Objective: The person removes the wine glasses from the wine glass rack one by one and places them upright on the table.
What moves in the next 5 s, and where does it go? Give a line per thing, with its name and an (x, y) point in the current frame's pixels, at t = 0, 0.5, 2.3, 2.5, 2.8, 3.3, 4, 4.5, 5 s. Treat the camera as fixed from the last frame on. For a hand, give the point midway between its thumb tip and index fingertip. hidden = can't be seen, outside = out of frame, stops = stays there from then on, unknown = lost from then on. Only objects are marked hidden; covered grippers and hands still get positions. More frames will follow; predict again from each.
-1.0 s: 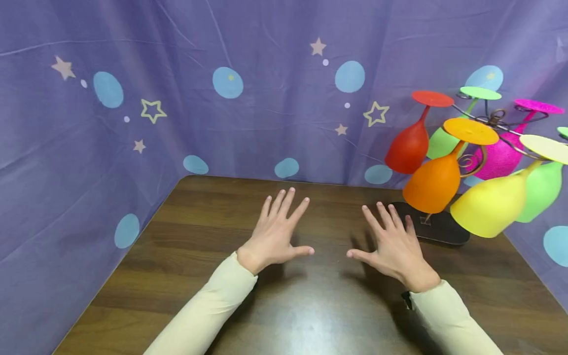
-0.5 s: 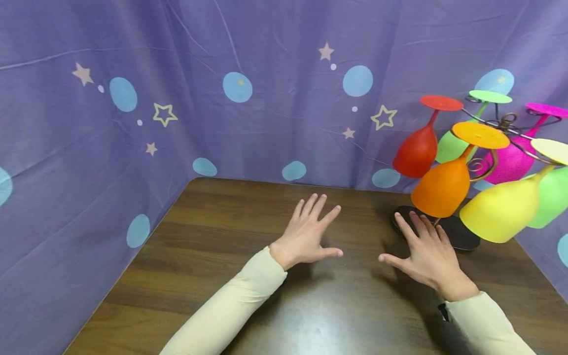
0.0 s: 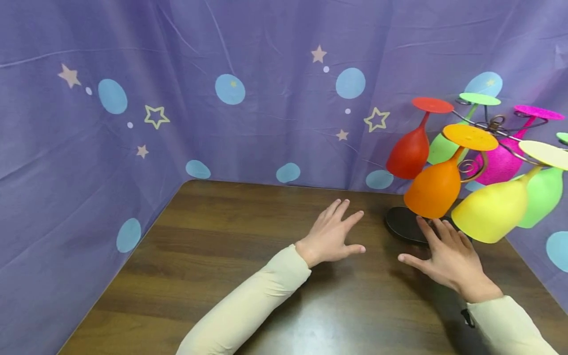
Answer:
yellow plastic wine glass: (501, 202) (501, 202) (501, 201) (500, 201) (500, 201) (499, 201) (499, 201) (495, 202) (489, 202)
left hand: (358, 231) (381, 235) (384, 220) (383, 220) (386, 221) (384, 223) (385, 223) (383, 223) (379, 223)
right hand: (404, 237) (427, 234) unknown

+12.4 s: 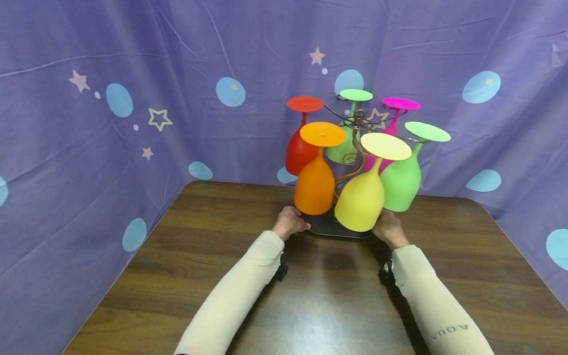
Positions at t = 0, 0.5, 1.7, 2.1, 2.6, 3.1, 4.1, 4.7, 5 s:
metal wine glass rack with black base: (346, 175) (342, 174) (333, 174) stops
yellow plastic wine glass: (365, 193) (360, 193) (346, 192) stops
left hand: (300, 222) (296, 224) (288, 223) stops
right hand: (366, 218) (361, 220) (350, 224) (349, 224) (350, 224) (354, 231) (389, 182) (366, 154) (350, 159)

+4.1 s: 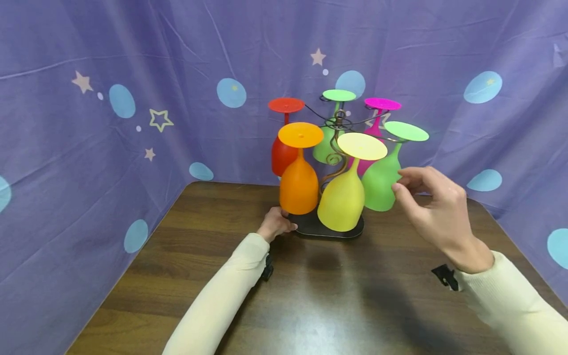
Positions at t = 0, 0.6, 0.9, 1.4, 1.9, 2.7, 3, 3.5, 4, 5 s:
yellow plastic wine glass: (344, 193) (344, 193) (344, 193) (345, 193) (347, 194) (343, 184) (338, 183) (331, 188) (335, 182) (360, 195)
right hand: (391, 182) (368, 154) (352, 159) (356, 155) (357, 156) (349, 135) (341, 135) (333, 141) (336, 130) (386, 148)

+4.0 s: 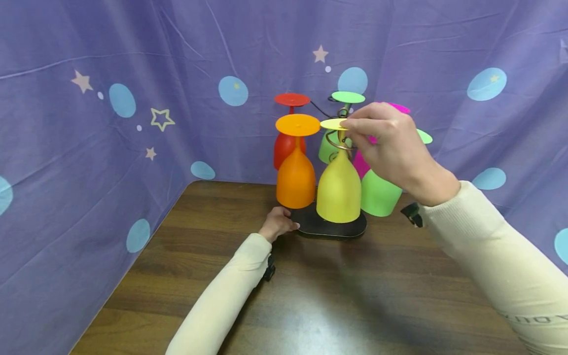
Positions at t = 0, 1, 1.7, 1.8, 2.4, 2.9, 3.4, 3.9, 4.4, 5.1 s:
yellow plastic wine glass: (339, 181) (365, 194) (371, 233) (371, 235) (355, 245) (342, 246) (326, 240) (295, 236) (249, 204) (214, 177)
left hand: (289, 221) (288, 221) (294, 229) (297, 234) (321, 254) (310, 247) (294, 241) (268, 236) (228, 203) (200, 168)
right hand: (340, 128) (392, 146) (407, 196) (408, 199) (396, 215) (388, 232) (375, 240) (371, 230) (360, 221) (356, 213)

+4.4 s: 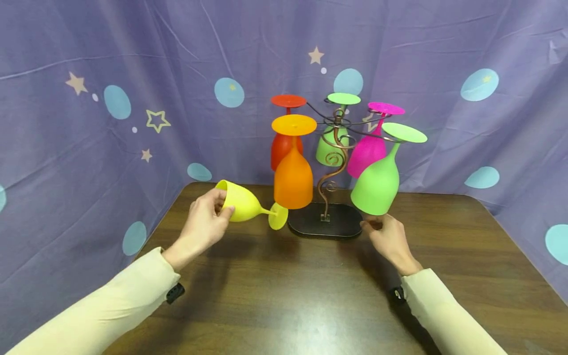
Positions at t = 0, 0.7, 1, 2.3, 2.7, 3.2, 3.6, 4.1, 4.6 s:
yellow plastic wine glass: (247, 205) (211, 178) (201, 173) (191, 182) stops
left hand: (225, 205) (197, 169) (188, 161) (186, 174) (186, 176) (201, 167) (223, 177) (252, 200) (268, 212)

